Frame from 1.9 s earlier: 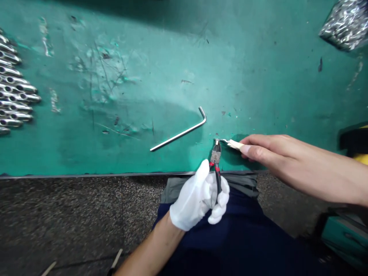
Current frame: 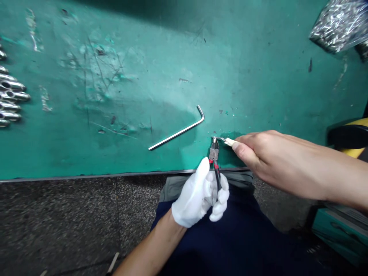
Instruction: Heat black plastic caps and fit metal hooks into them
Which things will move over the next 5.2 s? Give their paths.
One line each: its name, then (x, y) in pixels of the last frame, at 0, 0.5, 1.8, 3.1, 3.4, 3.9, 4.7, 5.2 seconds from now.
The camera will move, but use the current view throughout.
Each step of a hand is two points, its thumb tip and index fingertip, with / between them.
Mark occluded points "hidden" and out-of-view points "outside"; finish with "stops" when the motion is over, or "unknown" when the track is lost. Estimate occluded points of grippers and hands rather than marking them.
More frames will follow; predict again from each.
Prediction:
left hand: (205, 158)/(226, 189) (206, 159)/(226, 187) (207, 160)/(228, 186) (209, 160)/(231, 183) (206, 162)/(225, 184) (205, 166)/(218, 185) stops
right hand: (239, 155)/(244, 165) (241, 157)/(246, 163) (233, 147)/(248, 166) (231, 151)/(239, 159) (236, 150)/(242, 150) (230, 150)/(237, 148) (230, 149)/(237, 142) (229, 146)/(236, 145)

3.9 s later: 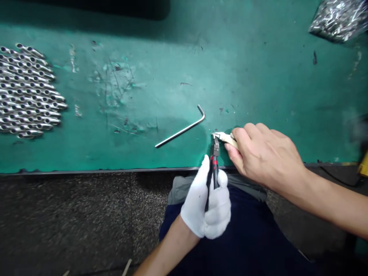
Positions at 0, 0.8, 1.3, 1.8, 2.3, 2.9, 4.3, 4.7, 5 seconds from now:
cream-handled cutters: (228, 139) (230, 137) (231, 132) (232, 139) (232, 141) (230, 139) stops
left hand: (209, 163)/(220, 179) (209, 163)/(220, 178) (210, 164)/(222, 180) (209, 163)/(228, 181) (209, 162)/(226, 181) (209, 163)/(220, 179) (210, 162)/(230, 182) stops
right hand: (233, 145)/(241, 144) (232, 145)/(241, 138) (232, 141)/(239, 141) (231, 141)/(247, 154) (232, 149)/(239, 146) (229, 148)/(233, 132) (231, 141)/(239, 156) stops

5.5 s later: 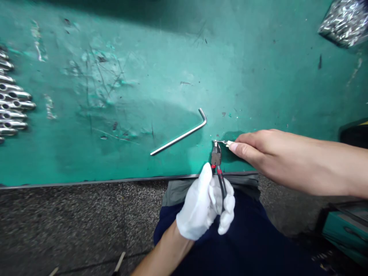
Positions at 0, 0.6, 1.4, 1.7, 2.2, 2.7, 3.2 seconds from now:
red and black handled pliers: (216, 166) (217, 165) (214, 165) (214, 165) (212, 168) (219, 179) (226, 190)
cream-handled cutters: (231, 144) (230, 144) (231, 143) (232, 144) (249, 132) (259, 146) (279, 160)
small shiny metal insert: (215, 143) (216, 144) (214, 143) (214, 143) (213, 145) (220, 155) (229, 165)
left hand: (208, 167)/(231, 195) (208, 167)/(231, 197) (207, 168)/(231, 191) (207, 168)/(228, 192) (206, 167)/(225, 196) (209, 178)/(231, 209) (217, 189)/(238, 224)
right hand: (231, 147)/(249, 166) (228, 149)/(250, 165) (230, 143)/(246, 162) (231, 148)/(249, 164) (226, 153)/(232, 148) (235, 167)/(239, 160) (261, 185)/(258, 176)

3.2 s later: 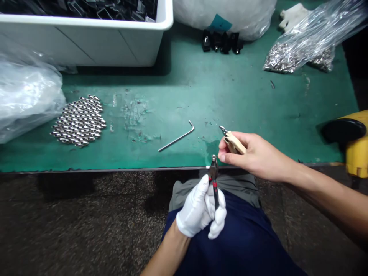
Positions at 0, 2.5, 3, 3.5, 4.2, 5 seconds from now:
red and black handled pliers: (213, 179) hidden hidden (150, 177) (113, 151) (66, 118)
cream-handled cutters: (232, 140) (191, 110) outside (168, 16) (212, 102) (212, 102)
small shiny metal insert: (214, 158) hidden hidden (147, 156) hidden hidden
right hand: (223, 158)/(223, 154) (169, 122)/(173, 128) outside (160, 27)/(159, 25) (210, 107)/(207, 99) (211, 105)/(209, 97)

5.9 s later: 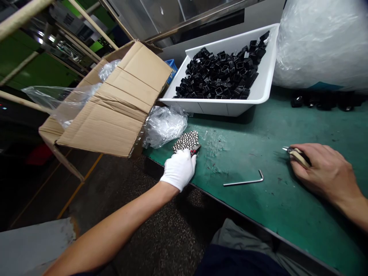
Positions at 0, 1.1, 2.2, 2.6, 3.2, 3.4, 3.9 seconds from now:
red and black handled pliers: (193, 152) (193, 150) hidden hidden hidden (281, 209) (284, 217)
cream-handled cutters: (296, 155) (297, 154) (358, 93) (358, 100) (348, 129) outside (363, 218)
black plastic cap: (346, 102) (346, 102) (347, 94) (352, 97) (332, 128) (342, 203) (338, 221)
right hand: (294, 158)/(292, 149) (293, 158)/(290, 148) (343, 98)/(353, 91) (349, 102)/(359, 95) (328, 130)/(327, 123) (340, 214)/(332, 190) (337, 228)/(324, 206)

